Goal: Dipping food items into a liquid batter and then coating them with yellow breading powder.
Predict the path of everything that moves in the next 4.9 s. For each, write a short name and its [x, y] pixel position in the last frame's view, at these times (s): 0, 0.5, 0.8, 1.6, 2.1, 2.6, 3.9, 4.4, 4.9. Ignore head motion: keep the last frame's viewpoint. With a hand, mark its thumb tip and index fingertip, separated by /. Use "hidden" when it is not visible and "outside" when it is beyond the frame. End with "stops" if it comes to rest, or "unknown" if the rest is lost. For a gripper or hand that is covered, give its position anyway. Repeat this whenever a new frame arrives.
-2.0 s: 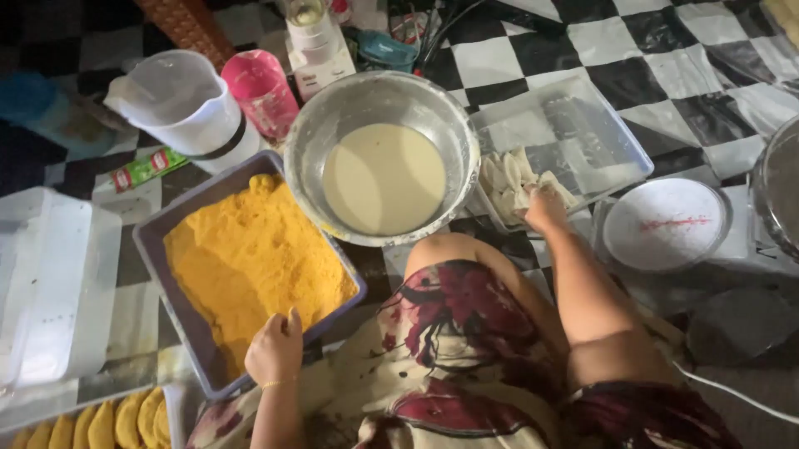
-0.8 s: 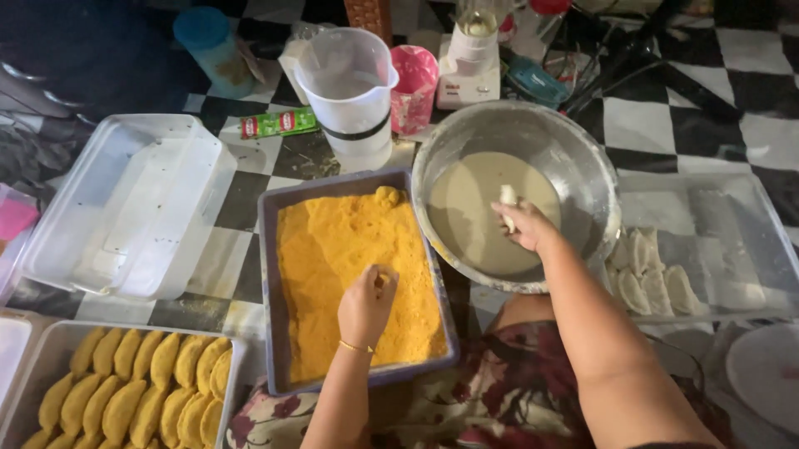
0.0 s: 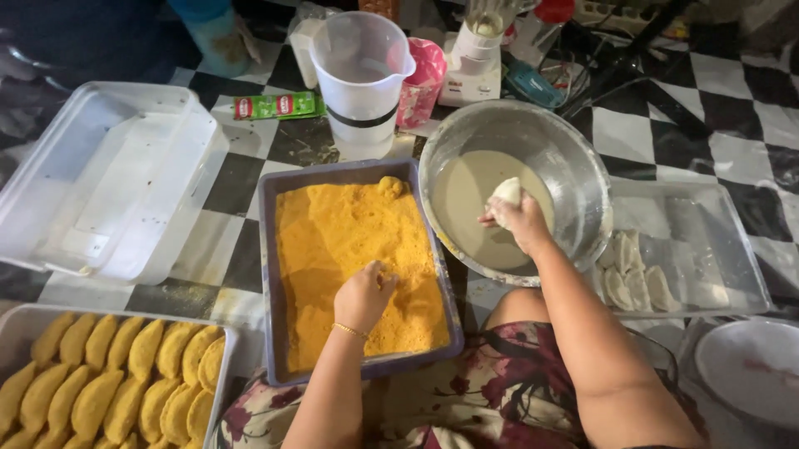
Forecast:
half-moon dumpling: [506, 196] [514, 203] [425, 271] [406, 291] [406, 291] [376, 271] [369, 210] [367, 200] [367, 200]
half-moon dumpling: hidden hidden hidden [357, 277] [335, 238] [332, 223] stops
half-moon dumpling: hidden hidden hidden hidden hidden [607, 192] [500, 207] [507, 212] [477, 203]
left hand: [394, 283]/[382, 276] [413, 310]/[402, 282] [377, 293]/[357, 275] [346, 260]/[333, 267] [346, 246]/[331, 245] [395, 290]/[368, 265] [369, 247]/[351, 233] [411, 286]/[400, 265] [362, 297]/[360, 285]
right hand: [494, 201]/[503, 194] [512, 220]/[516, 209] [439, 289]/[426, 263] [627, 248]/[635, 243] [607, 250]/[613, 240] [609, 193]/[611, 183] [486, 217]/[489, 190] [508, 183]/[502, 194] [475, 219]/[478, 185]

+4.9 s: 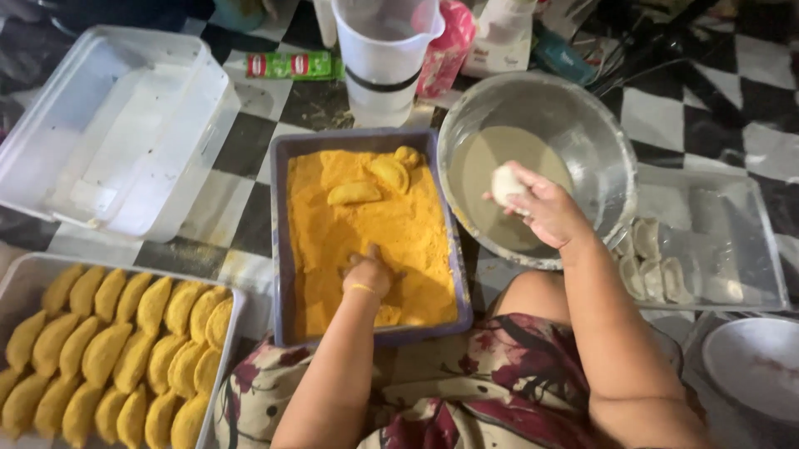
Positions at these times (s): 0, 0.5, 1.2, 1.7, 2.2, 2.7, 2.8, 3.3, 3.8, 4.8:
half-moon dumpling: [507, 186] [415, 269] [415, 269] [421, 273] [380, 197] [395, 182] stops
half-moon dumpling: hidden hidden hidden [607, 193] [534, 189] [528, 190] [529, 188] [552, 185] [572, 169] [449, 264]
left hand: [379, 271]/[377, 259] [424, 264]/[402, 256] [392, 241]/[388, 238] [411, 288]/[411, 270] [381, 226]/[353, 206] [382, 223]/[363, 216] [383, 224]/[367, 220] [390, 229]/[379, 229] [414, 255]/[409, 240] [407, 237]/[406, 258]
right hand: [505, 202]/[512, 167] [477, 223]/[478, 215] [631, 280]/[642, 284] [611, 194]/[617, 183] [535, 202]/[540, 191] [526, 183]/[522, 190] [520, 191]/[521, 181] [531, 175]/[539, 170] [553, 181]/[568, 178] [444, 258]/[443, 247]

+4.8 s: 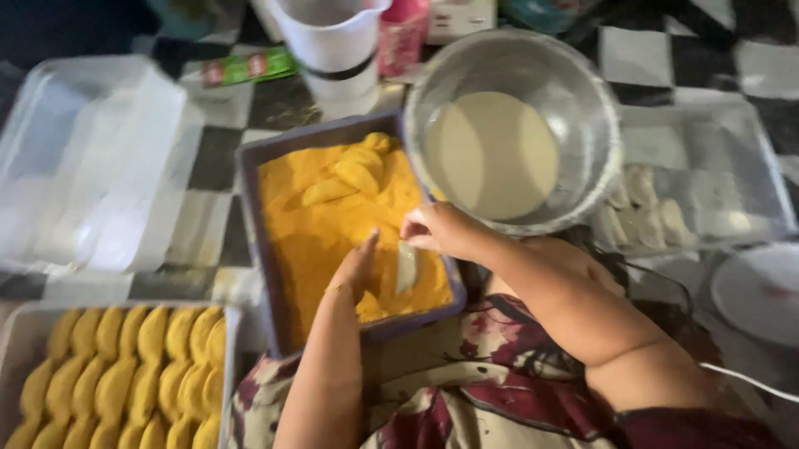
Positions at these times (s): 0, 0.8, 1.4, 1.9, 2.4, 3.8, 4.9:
half-moon dumpling: [406, 266] [406, 266] [365, 266] [373, 253] [340, 239] [278, 220] [278, 220]
half-moon dumpling: hidden [643, 216] [582, 152] [485, 167] [484, 162] [394, 264] [392, 253]
left hand: [373, 234]/[379, 254] [358, 248]/[355, 256] [378, 243]/[371, 255] [396, 279]/[379, 261] [375, 256]/[344, 253] [364, 236]/[371, 250] [405, 273]/[383, 264]
right hand: [409, 248]/[407, 237] [627, 230]/[640, 227] [586, 148]/[581, 140] [481, 186]/[484, 167] [481, 139]/[472, 148] [414, 229]/[408, 225] [652, 195]/[651, 202]

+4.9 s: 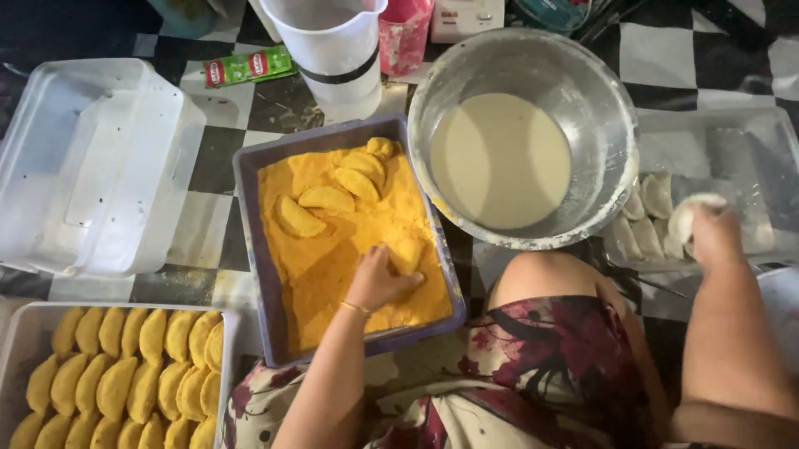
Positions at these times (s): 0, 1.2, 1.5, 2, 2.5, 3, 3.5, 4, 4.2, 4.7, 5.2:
half-moon dumpling: [406, 252] [337, 182] stops
half-moon dumpling: [690, 216] [505, 158] [507, 138] [502, 124] [496, 130] [520, 137] [515, 150] [408, 256] [408, 256] [408, 256] [391, 230]
left hand: [418, 272]/[396, 261] [344, 215]/[324, 212] [346, 219]/[330, 215] [350, 218]/[340, 217] [350, 218]/[340, 214] [356, 219]/[347, 215] [399, 245]/[399, 240] [383, 234]/[383, 245] [400, 238]/[393, 248] [383, 244]/[352, 221] [386, 250]/[374, 241]
right hand: [693, 206]/[691, 213] [506, 145]/[512, 144] [498, 154]/[514, 129] [494, 160]/[509, 122] [512, 132]/[505, 124] [535, 123]/[508, 121] [530, 117]/[514, 119] [416, 245]/[415, 236] [464, 205]/[463, 197] [699, 244]/[706, 244] [700, 233]/[721, 235]

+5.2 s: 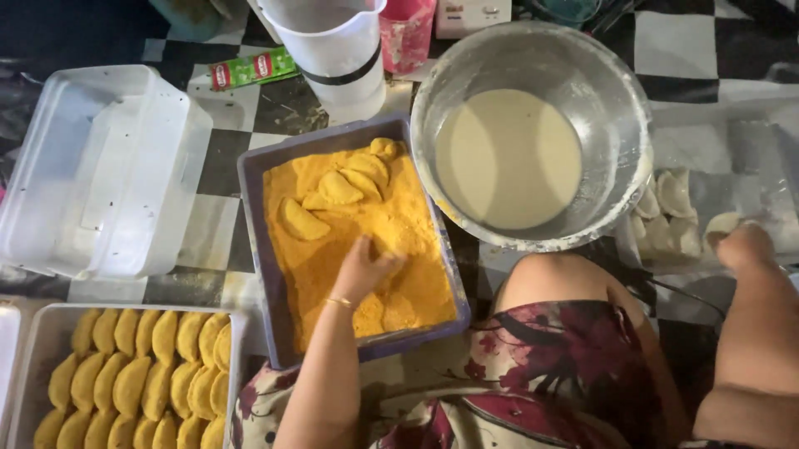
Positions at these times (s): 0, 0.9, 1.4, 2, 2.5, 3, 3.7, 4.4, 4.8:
half-moon dumpling: [392, 236] [384, 207] [384, 207] [392, 197] stops
half-moon dumpling: [720, 229] [524, 148] [518, 153] [512, 164] [456, 220] [402, 273] [402, 273] [406, 253] [344, 228]
half-moon dumpling: hidden hidden hidden hidden hidden hidden hidden [656, 132] [521, 168]
left hand: [390, 254]/[379, 244] [376, 220]/[369, 223] [379, 219]/[378, 205] [397, 228]/[379, 209] [400, 249]/[382, 232] [372, 241]/[391, 253] [386, 251]/[369, 240] [410, 275]/[395, 254] [360, 237]/[347, 230]
right hand: [718, 236]/[741, 239] [525, 168]/[529, 151] [522, 140]/[521, 139] [511, 144]/[501, 155] [518, 149]/[525, 145] [423, 256]/[418, 251] [675, 211]/[685, 209] [656, 141]/[659, 124] [518, 174]/[521, 160]

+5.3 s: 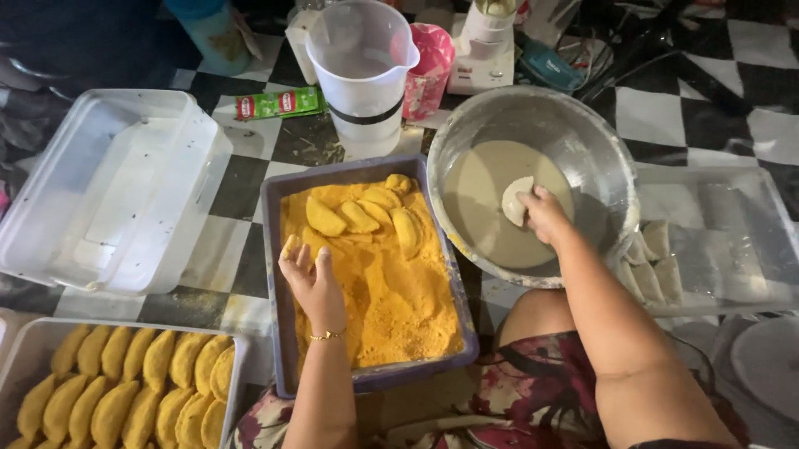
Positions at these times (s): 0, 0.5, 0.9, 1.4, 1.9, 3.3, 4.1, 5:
half-moon dumpling: [516, 200] [521, 201] [514, 198] [504, 192] [413, 291] [409, 288] [405, 198] [405, 198]
half-moon dumpling: hidden hidden hidden hidden hidden [523, 206] [514, 202] [530, 175]
left hand: [328, 248]/[292, 241] [344, 250]/[325, 244] [380, 262]/[378, 256] [405, 301]/[379, 282] [411, 279]/[396, 284] [412, 291]/[400, 293] [365, 249]/[355, 232] [386, 255]/[383, 254]
right hand: [516, 195]/[528, 188] [535, 172]/[514, 189] [523, 175]/[508, 177] [499, 194]/[496, 167] [460, 242]/[460, 234] [525, 210]/[532, 201] [522, 196]/[522, 190] [545, 165]/[527, 155]

